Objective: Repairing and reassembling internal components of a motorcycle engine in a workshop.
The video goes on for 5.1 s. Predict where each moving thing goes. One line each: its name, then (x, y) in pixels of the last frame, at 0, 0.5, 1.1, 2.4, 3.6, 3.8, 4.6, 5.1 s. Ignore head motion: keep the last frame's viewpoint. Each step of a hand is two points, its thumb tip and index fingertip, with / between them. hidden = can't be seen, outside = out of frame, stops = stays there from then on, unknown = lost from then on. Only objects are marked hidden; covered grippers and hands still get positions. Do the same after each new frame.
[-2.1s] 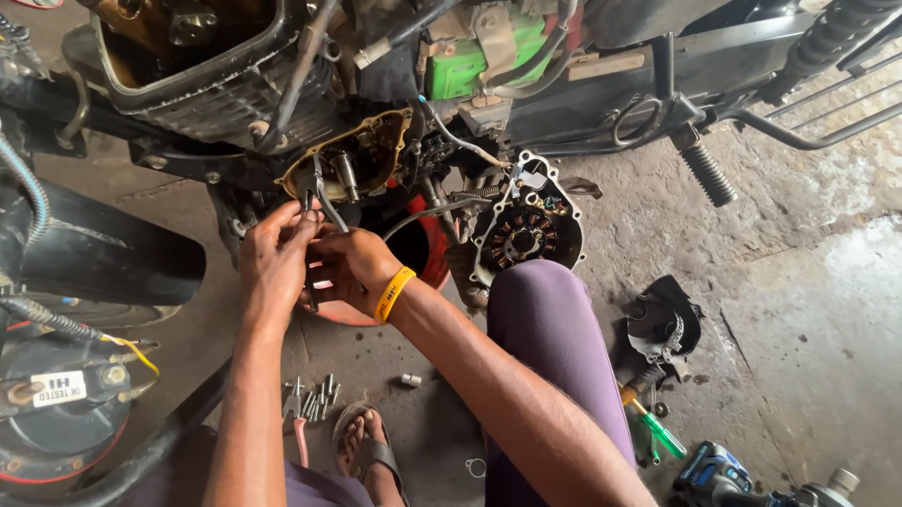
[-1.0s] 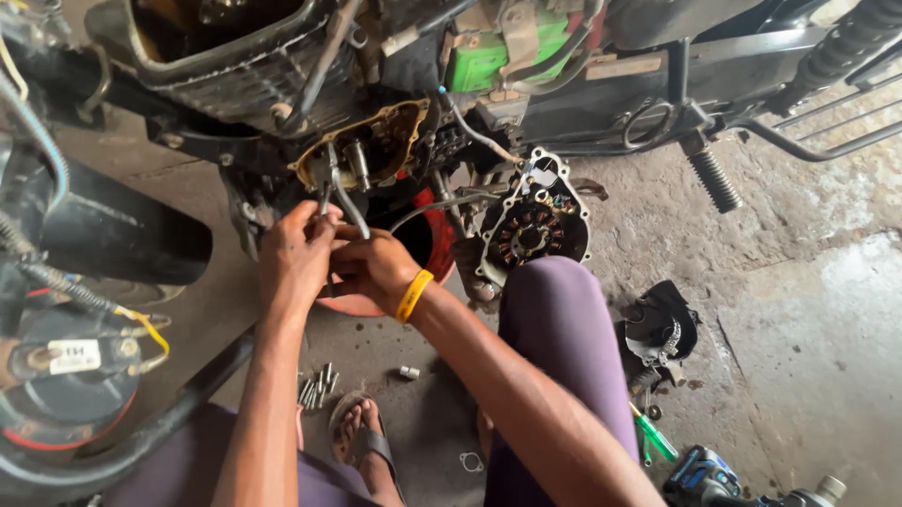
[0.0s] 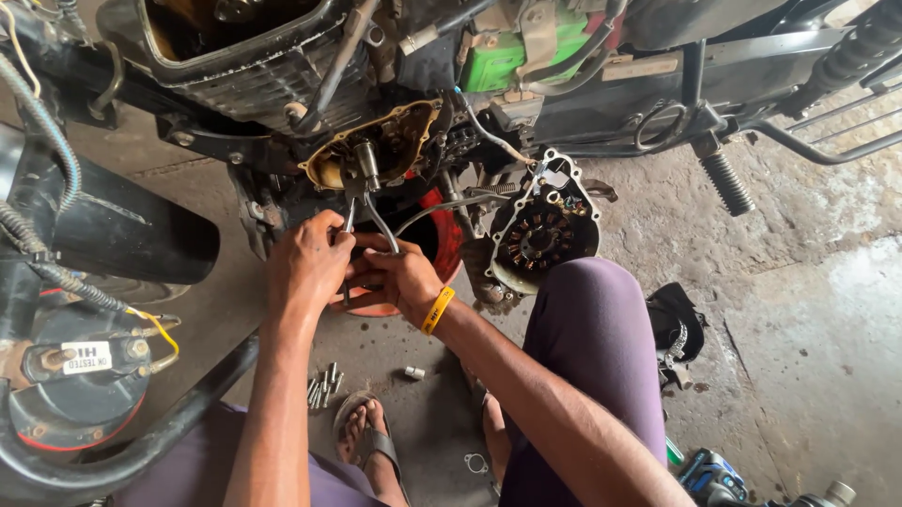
metal pliers: (359, 223) (353, 218) (355, 208) (348, 196) (357, 193) (351, 199) (352, 211) (357, 212)
left hand: (347, 231)/(341, 233) (343, 222)/(342, 224) (343, 225)/(331, 217) (335, 210)/(327, 203) (337, 203)/(327, 195) (338, 208)/(333, 198) (333, 229)/(331, 233) (346, 223)/(340, 218)
right hand: (367, 253)/(344, 242) (367, 248)/(342, 236) (361, 242)/(344, 230) (349, 226)/(331, 241) (351, 238)/(328, 228) (359, 246)/(334, 226) (377, 269)/(346, 245) (366, 256)/(341, 232)

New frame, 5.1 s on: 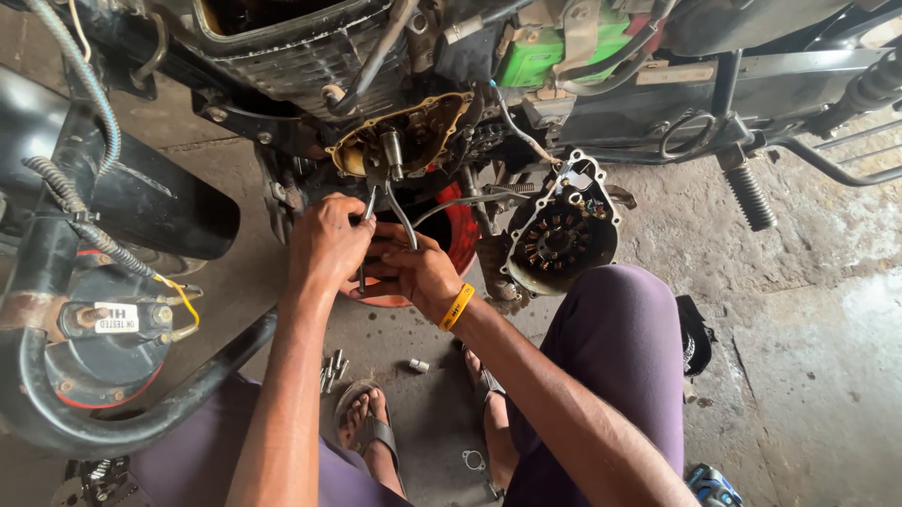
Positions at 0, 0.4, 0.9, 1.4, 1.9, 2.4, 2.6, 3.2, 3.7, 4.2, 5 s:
metal pliers: (381, 208) (387, 205) (383, 209) (382, 206) (401, 200) (414, 183) (418, 175) (422, 177) (425, 175) (436, 176) (403, 198)
left hand: (369, 219)/(362, 213) (375, 220)/(367, 214) (373, 218)/(367, 211) (373, 218)/(368, 210) (371, 183)/(353, 124) (376, 190)/(362, 116) (371, 185)/(363, 115) (382, 165)/(366, 139) (390, 170)/(355, 133) (396, 178)/(413, 166) (399, 176)/(419, 164)
right hand: (387, 253)/(363, 227) (390, 258)/(366, 227) (389, 262)/(365, 227) (392, 233)/(376, 223) (412, 241)/(398, 217) (424, 210)/(415, 187) (433, 196)/(418, 178) (430, 206)/(427, 165) (440, 209)/(430, 175) (450, 212)/(449, 214) (385, 268)/(399, 198)

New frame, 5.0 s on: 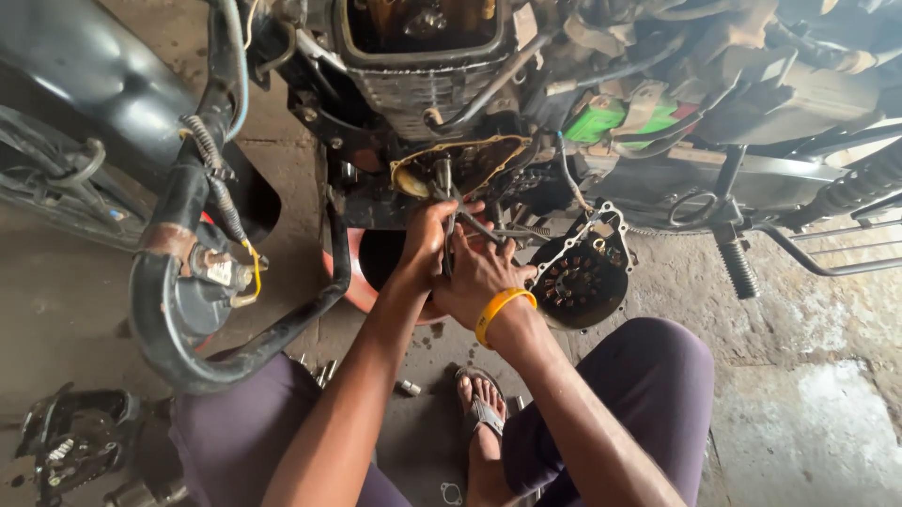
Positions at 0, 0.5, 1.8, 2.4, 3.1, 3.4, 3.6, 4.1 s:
metal pliers: (457, 225) (456, 218) (486, 217) (473, 198) (466, 189) (472, 189) (467, 194) (416, 210)
left hand: (451, 204)/(469, 198) (449, 193)/(465, 202) (460, 190)/(448, 196) (436, 190)/(463, 189) (445, 188)/(463, 183) (451, 180)/(465, 183) (449, 183)/(462, 188) (430, 195)/(452, 186)
right hand: (436, 286)/(459, 224) (447, 262)/(452, 242) (517, 232)/(503, 211) (427, 202)/(463, 198) (451, 209)/(458, 197) (494, 205)/(474, 186) (488, 215)/(471, 196) (410, 203)/(406, 191)

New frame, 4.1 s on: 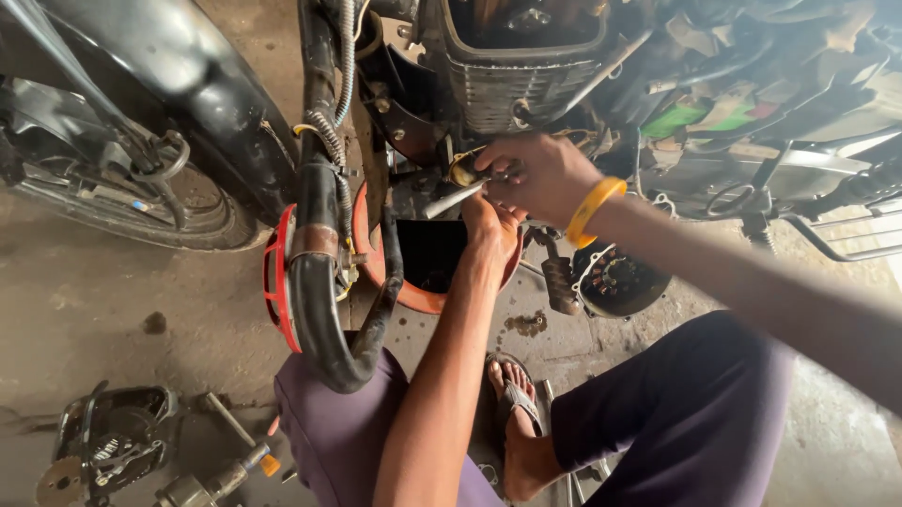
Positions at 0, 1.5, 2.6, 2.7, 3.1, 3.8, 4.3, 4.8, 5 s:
metal pliers: (472, 189) (474, 181) hidden hidden hidden (521, 201) (518, 202) (522, 200) (523, 194)
left hand: (476, 173)/(496, 165) (502, 179)/(489, 166) (513, 189)/(511, 176) (520, 190)/(517, 183) (539, 231)/(556, 224) (510, 192)/(487, 172) (525, 191)/(511, 197) (522, 188)/(514, 192) (527, 185)/(518, 187)
right hand: (490, 183)/(480, 169) (515, 167)/(468, 167) (538, 194)/(470, 204) (531, 207)/(483, 204) (555, 262)/(560, 238) (535, 250)/(510, 224) (526, 233)/(504, 205) (526, 212)/(503, 209) (540, 202)/(516, 211)

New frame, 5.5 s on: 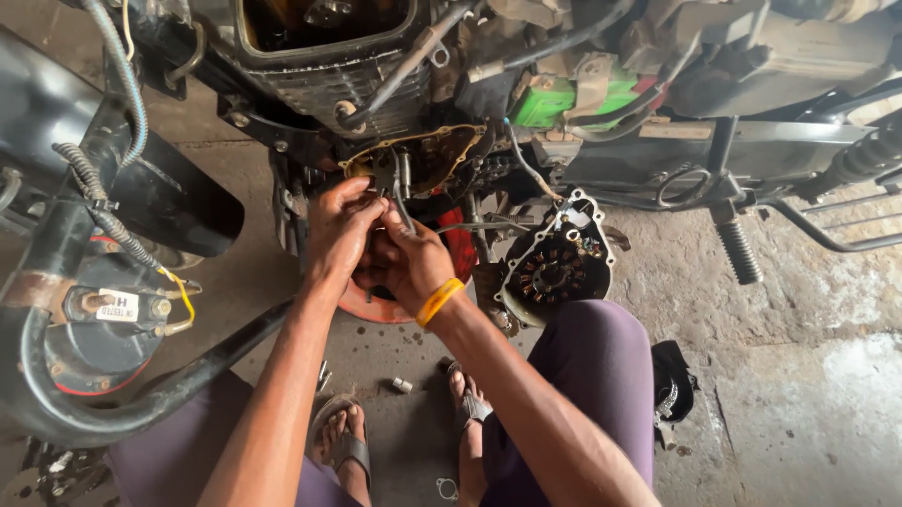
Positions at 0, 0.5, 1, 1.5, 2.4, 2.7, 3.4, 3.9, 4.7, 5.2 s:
metal pliers: (389, 201) (401, 229) (384, 217) (380, 223) (387, 224) (387, 223) (386, 221) (385, 235) (392, 236) (395, 234)
left hand: (383, 198)/(382, 187) (400, 230)/(394, 219) (385, 209)/(376, 190) (382, 206)/(369, 185) (386, 204)/(374, 183) (390, 209)/(374, 163) (393, 205)/(372, 159) (400, 214)/(370, 156) stops
right hand: (395, 208)/(374, 219) (410, 249)/(391, 260) (397, 231)/(372, 238) (404, 222)/(373, 237) (395, 222)/(378, 238) (392, 221)/(372, 235) (391, 221)/(372, 231) (389, 238)/(374, 248) (405, 229)/(385, 245) (403, 228)/(388, 251)

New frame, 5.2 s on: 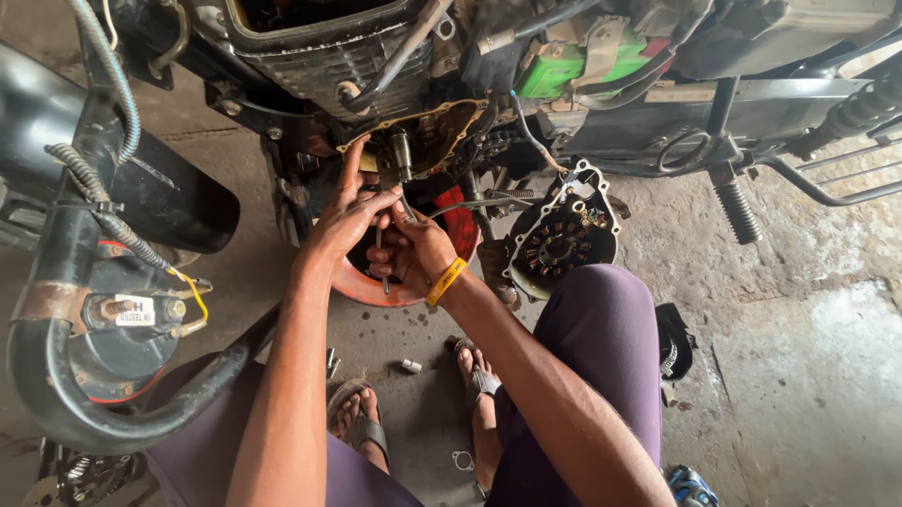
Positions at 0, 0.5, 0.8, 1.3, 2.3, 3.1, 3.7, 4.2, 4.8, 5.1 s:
metal pliers: (392, 208) (388, 206) (386, 211) (383, 209) (396, 235) (413, 236) (416, 230) (421, 229) (419, 226) (428, 226)
left hand: (398, 195)/(365, 134) (405, 197)/(378, 134) (398, 191)/(369, 158) (394, 185)/(371, 153) (396, 176)/(369, 138) (390, 178)/(349, 135) (392, 178)/(350, 137) (398, 182)/(362, 133) (390, 181)/(361, 137) (381, 188)/(359, 142)
right hand: (400, 202)/(386, 226) (392, 218)/(380, 240) (394, 214)/(377, 220) (397, 199)/(373, 209) (389, 240)/(382, 246) (406, 257)/(397, 256) (412, 256)/(404, 252) (413, 252)/(404, 249) (416, 253)/(403, 246) (438, 261)/(416, 254)

